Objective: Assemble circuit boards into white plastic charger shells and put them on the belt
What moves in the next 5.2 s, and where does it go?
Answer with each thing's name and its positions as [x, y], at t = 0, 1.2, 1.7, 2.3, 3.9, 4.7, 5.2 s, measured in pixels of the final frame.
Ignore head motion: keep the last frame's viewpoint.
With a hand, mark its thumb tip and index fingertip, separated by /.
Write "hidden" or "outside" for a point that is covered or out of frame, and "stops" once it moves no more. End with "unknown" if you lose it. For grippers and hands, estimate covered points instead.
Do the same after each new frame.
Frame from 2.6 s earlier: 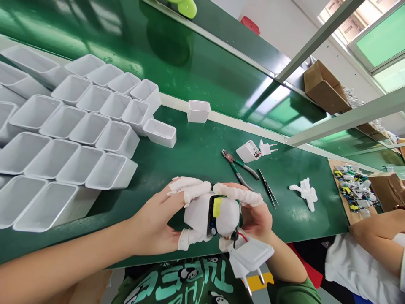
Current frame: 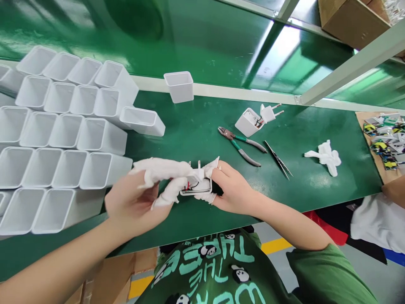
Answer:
white plastic charger shell: [196, 184] [194, 182] [213, 177] [212, 177] hidden [213, 195] [195, 218]
circuit board with white plug cap: [196, 182] [194, 182] [209, 177] [207, 175] hidden [221, 171] [200, 214]
left hand: [180, 180]/[186, 175] [119, 145]/[138, 141] [122, 148]/[145, 142] [148, 159]/[166, 156] [159, 167]/[184, 171] [177, 177]/[191, 166] [180, 206]/[203, 204]
right hand: [199, 190]/[203, 184] [197, 191]/[188, 185] [217, 194]/[208, 184] [214, 187]/[205, 173] unknown

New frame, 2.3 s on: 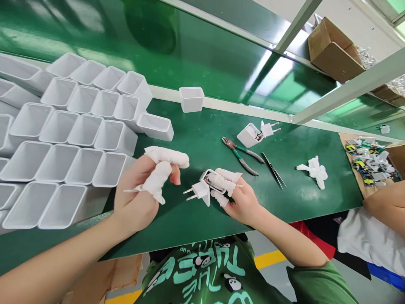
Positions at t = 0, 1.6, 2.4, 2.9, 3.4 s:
white plastic charger shell: [215, 182] hidden [218, 199] [204, 218] [194, 222]
circuit board with white plug cap: [211, 181] hidden [225, 177] [208, 215] [196, 222]
left hand: [169, 162]/[183, 160] [179, 169]/[197, 174] [189, 180]/[202, 171] [194, 206]/[215, 204] [196, 199]/[202, 180]

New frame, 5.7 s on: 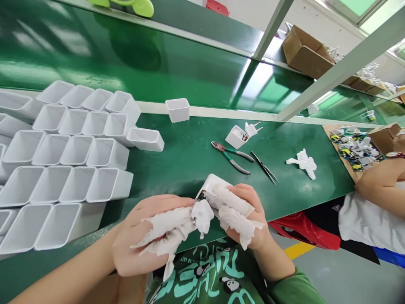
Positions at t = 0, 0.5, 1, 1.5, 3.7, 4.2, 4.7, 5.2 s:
white plastic charger shell: hidden [212, 197] [192, 206] [206, 202] [168, 31] stops
circuit board with white plug cap: [204, 201] [202, 209] [190, 203] [205, 179] outside stops
white plastic charger shell: [146, 139] [146, 139] [146, 139] [146, 139] [171, 149] [172, 150] [177, 158] [175, 164]
metal tweezers: [264, 167] [264, 167] [264, 167] [264, 167] hidden hidden [261, 151] [284, 136]

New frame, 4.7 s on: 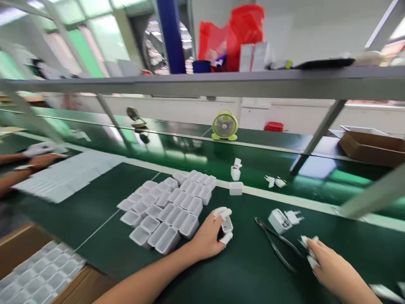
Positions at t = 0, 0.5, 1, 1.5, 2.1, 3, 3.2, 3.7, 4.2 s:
white plastic charger shell: [225, 223] [220, 229] [224, 229] [223, 231] [224, 230] [225, 229] [227, 231] stops
metal tweezers: [305, 247] [325, 235] [323, 232] [326, 236] [333, 241] [333, 246] [343, 245] [323, 245] [309, 251]
left hand: [226, 233]/[231, 212] [216, 239]/[223, 221] [218, 239]/[226, 224] [217, 238]/[223, 226] [217, 239]/[221, 227] [221, 237]/[230, 220] [224, 236]/[232, 219] stops
right hand: [309, 257]/[303, 251] [332, 239]/[324, 230] [328, 240]/[318, 229] [332, 243]/[320, 232] [336, 243]/[335, 246] [329, 235]/[322, 242] [334, 231]/[320, 237] [314, 239]/[317, 248] [313, 228]/[315, 226]

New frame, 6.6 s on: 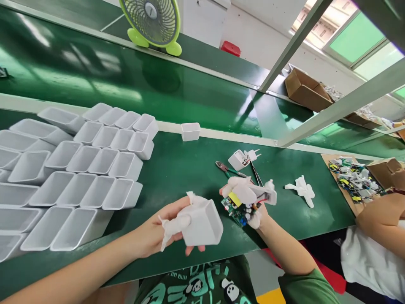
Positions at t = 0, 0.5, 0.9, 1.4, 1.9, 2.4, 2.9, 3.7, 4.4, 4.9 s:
white plastic charger shell: [202, 224] [202, 232] [200, 234] [200, 231] [200, 230] [201, 236] [205, 210] [205, 209] [200, 204] [196, 206]
circuit board with white plug cap: [240, 204] [232, 222] [225, 238] [221, 236] [221, 235] [214, 237] [205, 210] [203, 206] [200, 204] [198, 205]
left hand: [187, 220]/[209, 207] [191, 222]/[212, 209] [191, 224]/[211, 211] [193, 221]/[211, 208] [195, 221]/[212, 210] [197, 223]/[218, 211] [201, 224]/[202, 200] unknown

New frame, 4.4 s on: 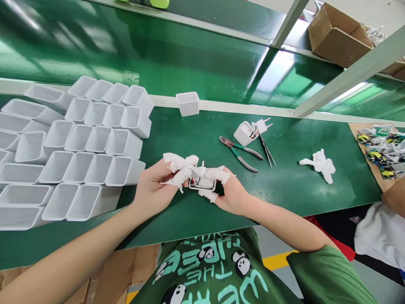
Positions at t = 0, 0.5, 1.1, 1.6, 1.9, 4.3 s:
white plastic charger shell: [202, 180] [200, 183] [199, 181] [200, 181] [199, 182] [208, 198]
circuit board with white plug cap: [201, 179] [200, 181] [196, 179] [196, 179] [195, 180] [227, 203]
left hand: [190, 171]/[202, 166] [185, 180]/[194, 177] [181, 172]/[190, 152] [182, 170]/[188, 150] [161, 156]/[172, 145] [185, 203]/[181, 173]
right hand: [201, 190]/[199, 178] [198, 191]/[196, 181] [205, 195]/[197, 186] [202, 193]/[195, 182] [210, 193]/[202, 182] [218, 207]/[221, 191]

